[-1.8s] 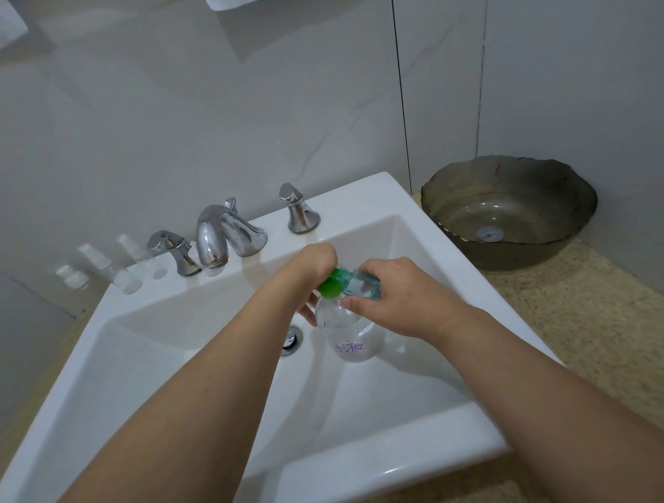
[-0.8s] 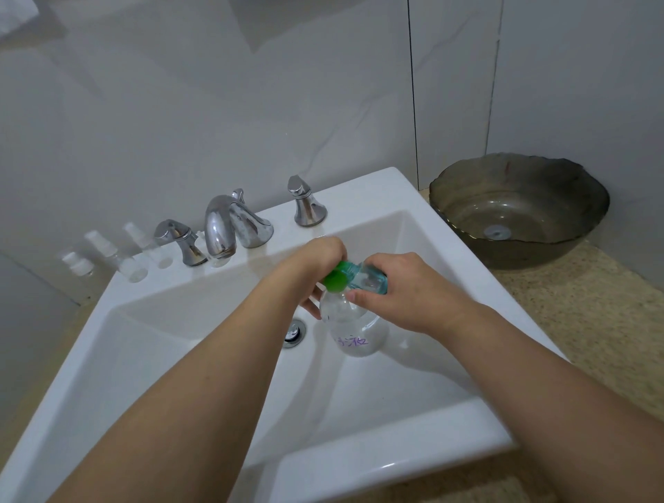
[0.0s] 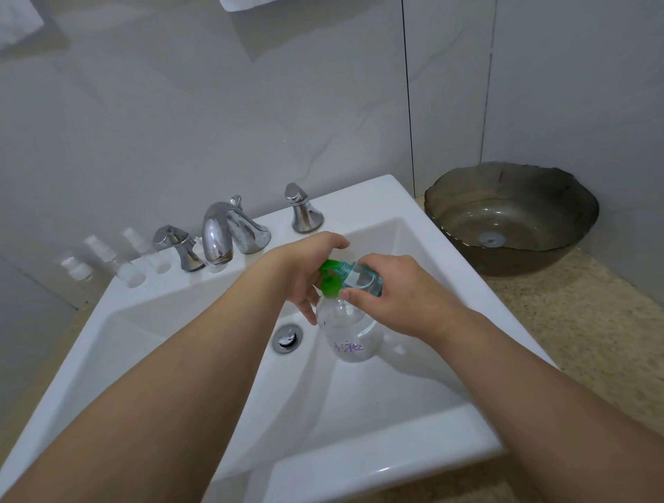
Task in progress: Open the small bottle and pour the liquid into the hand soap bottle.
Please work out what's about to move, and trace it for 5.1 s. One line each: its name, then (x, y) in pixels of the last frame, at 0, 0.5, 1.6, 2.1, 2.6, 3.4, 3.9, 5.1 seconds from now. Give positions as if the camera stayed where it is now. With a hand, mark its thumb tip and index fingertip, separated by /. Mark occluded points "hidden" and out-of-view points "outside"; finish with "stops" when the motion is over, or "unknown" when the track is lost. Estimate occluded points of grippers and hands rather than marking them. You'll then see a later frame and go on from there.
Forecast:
left hand: (348, 249)/(349, 284) (325, 271)/(341, 287) (324, 274)/(342, 290) (341, 256)/(346, 287) (324, 270)/(342, 289) (322, 270)/(338, 288) (341, 246)/(347, 287) (335, 255)/(341, 286)
right hand: (339, 288)/(352, 272) (343, 296)/(357, 285) (342, 296)/(354, 282) (341, 288)/(352, 268) (341, 291)/(353, 278) (342, 294)/(354, 279) (340, 287)/(352, 271) (339, 289)/(351, 270)

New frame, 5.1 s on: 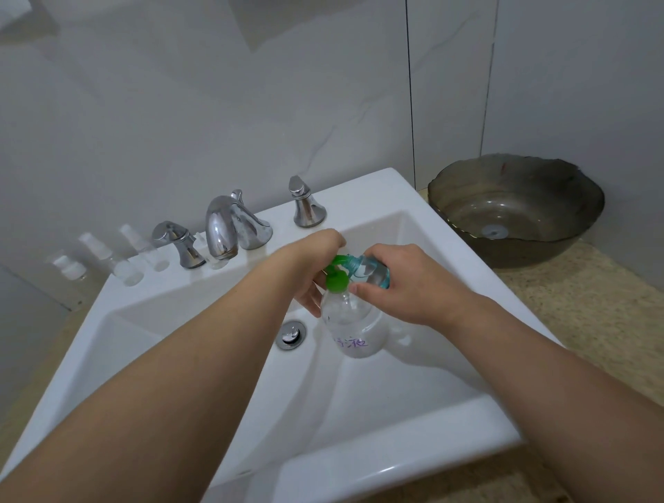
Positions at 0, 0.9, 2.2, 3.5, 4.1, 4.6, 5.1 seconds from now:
left hand: (340, 249)/(346, 281) (327, 270)/(345, 286) (332, 264)/(345, 283) (327, 265)/(344, 285) (339, 251)/(344, 279) (331, 262)/(347, 284) (324, 269)/(341, 286)
right hand: (346, 283)/(358, 263) (349, 289)/(365, 281) (348, 288)/(367, 281) (347, 288)/(359, 277) (346, 287)/(358, 273) (345, 285)/(359, 274) (346, 289)/(363, 279)

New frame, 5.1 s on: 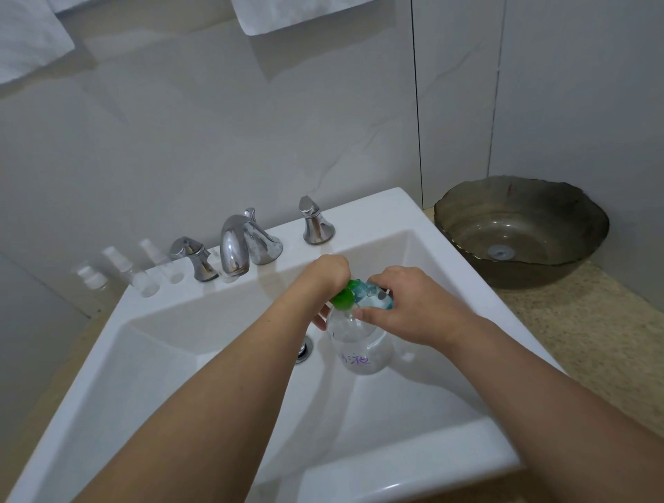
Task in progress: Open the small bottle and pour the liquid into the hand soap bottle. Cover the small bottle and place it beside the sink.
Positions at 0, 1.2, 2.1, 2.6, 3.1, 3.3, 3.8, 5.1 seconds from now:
small blue bottle: (372, 296) (339, 319) (268, 307) (261, 334) (267, 336) stops
white pump cap with clear cover: (215, 257) (215, 257) (212, 266) (216, 318) (219, 325) (222, 332) (226, 335) (230, 336)
left hand: (331, 286)/(347, 302) (278, 298)/(287, 317) (231, 263)/(219, 274) (231, 323)/(225, 325) (233, 322)/(222, 330) (238, 324)/(220, 337) (244, 324)/(233, 334) (245, 315)/(241, 328)
right hand: (351, 306)/(368, 297) (318, 334)/(342, 330) (247, 316)/(263, 301) (245, 348)/(254, 329) (252, 352)/(260, 333) (249, 354)/(257, 333) (246, 353)/(257, 330) (244, 356)/(260, 341)

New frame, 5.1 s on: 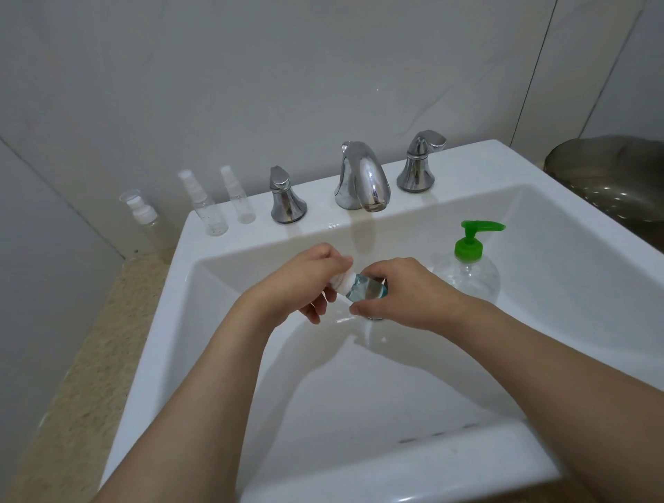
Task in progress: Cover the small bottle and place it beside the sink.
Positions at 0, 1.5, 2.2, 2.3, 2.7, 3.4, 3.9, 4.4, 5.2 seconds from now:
small blue bottle: (367, 289) (366, 289) (365, 287) (361, 280) (355, 265) (343, 238) (325, 193) (325, 205) (323, 200)
white pump cap with clear cover: (342, 282) (343, 284) (342, 282) (336, 277) (327, 263) (324, 209) hidden hidden (315, 166)
left hand: (349, 262)/(343, 276) (345, 253)/(334, 275) (351, 262)/(336, 276) (343, 257)/(331, 271) (334, 247)/(331, 261) (327, 209)/(325, 190) (315, 160)/(322, 145) (311, 171)/(317, 161) (320, 166)/(296, 120)
right hand: (349, 306)/(359, 292) (347, 304)/(359, 291) (345, 301)/(355, 283) (342, 298)/(350, 266) (349, 277)/(349, 257) (345, 287)/(351, 240) (350, 281)/(360, 225) (348, 279)/(357, 223) (349, 281)/(353, 228)

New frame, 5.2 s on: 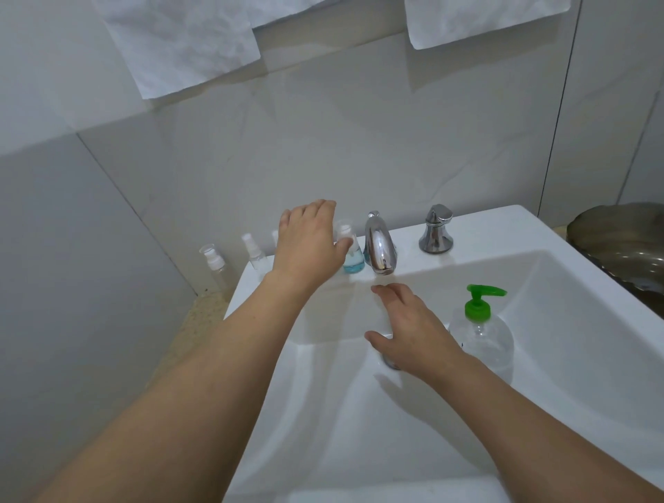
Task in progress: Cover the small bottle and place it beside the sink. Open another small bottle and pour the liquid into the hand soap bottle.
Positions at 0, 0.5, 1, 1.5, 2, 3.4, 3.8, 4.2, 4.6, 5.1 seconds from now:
small slim clear bottle: hidden hidden hidden (331, 327) (338, 326) (343, 320) (339, 326) (338, 325) (343, 325) (453, 321)
slim white spray cap: hidden hidden hidden (314, 321) (319, 324) (285, 282) (292, 269) stops
left hand: (347, 233)/(330, 197) (276, 233)/(270, 203) (281, 241)/(283, 240) (313, 308)/(309, 321) (318, 301)/(308, 336) (287, 289)/(289, 283) (297, 268)/(297, 269) (303, 276)/(292, 264) (285, 296)/(282, 287) (380, 314)/(384, 323)
right hand: (367, 330)/(374, 283) (295, 318)/(300, 272) (321, 325)/(331, 288) (329, 334)/(334, 327) (339, 333)/(342, 325) (343, 329)/(345, 319) (339, 332)/(341, 323) (338, 335)/(340, 327) (342, 336)/(345, 327) (454, 342)/(452, 331)

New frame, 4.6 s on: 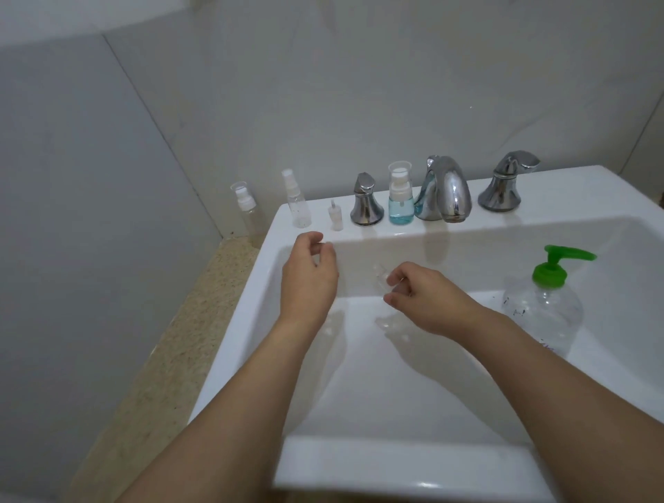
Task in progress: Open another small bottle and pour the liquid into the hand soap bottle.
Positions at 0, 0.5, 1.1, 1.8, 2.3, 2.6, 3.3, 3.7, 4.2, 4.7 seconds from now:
small slim clear bottle: (385, 280) (529, 285) (594, 278) (593, 275) (596, 272) (603, 271) (592, 278) (601, 271) (595, 278) (601, 270)
left hand: (327, 241)/(323, 232) (438, 269)/(438, 280) (544, 223)/(531, 257) (540, 255)/(543, 274) (545, 245)/(538, 271) (582, 227)/(547, 274) (549, 255)/(541, 277) (578, 234)/(540, 263) (575, 244)/(566, 266) (592, 230)/(546, 262)
right hand: (385, 290)/(387, 282) (526, 306)/(523, 294) (598, 285)/(591, 267) (599, 283)/(591, 270) (600, 279)/(589, 266) (605, 272)/(591, 259) (596, 280)/(584, 270) (603, 270)/(589, 257) (596, 280)/(585, 269) (600, 272)/(588, 261)

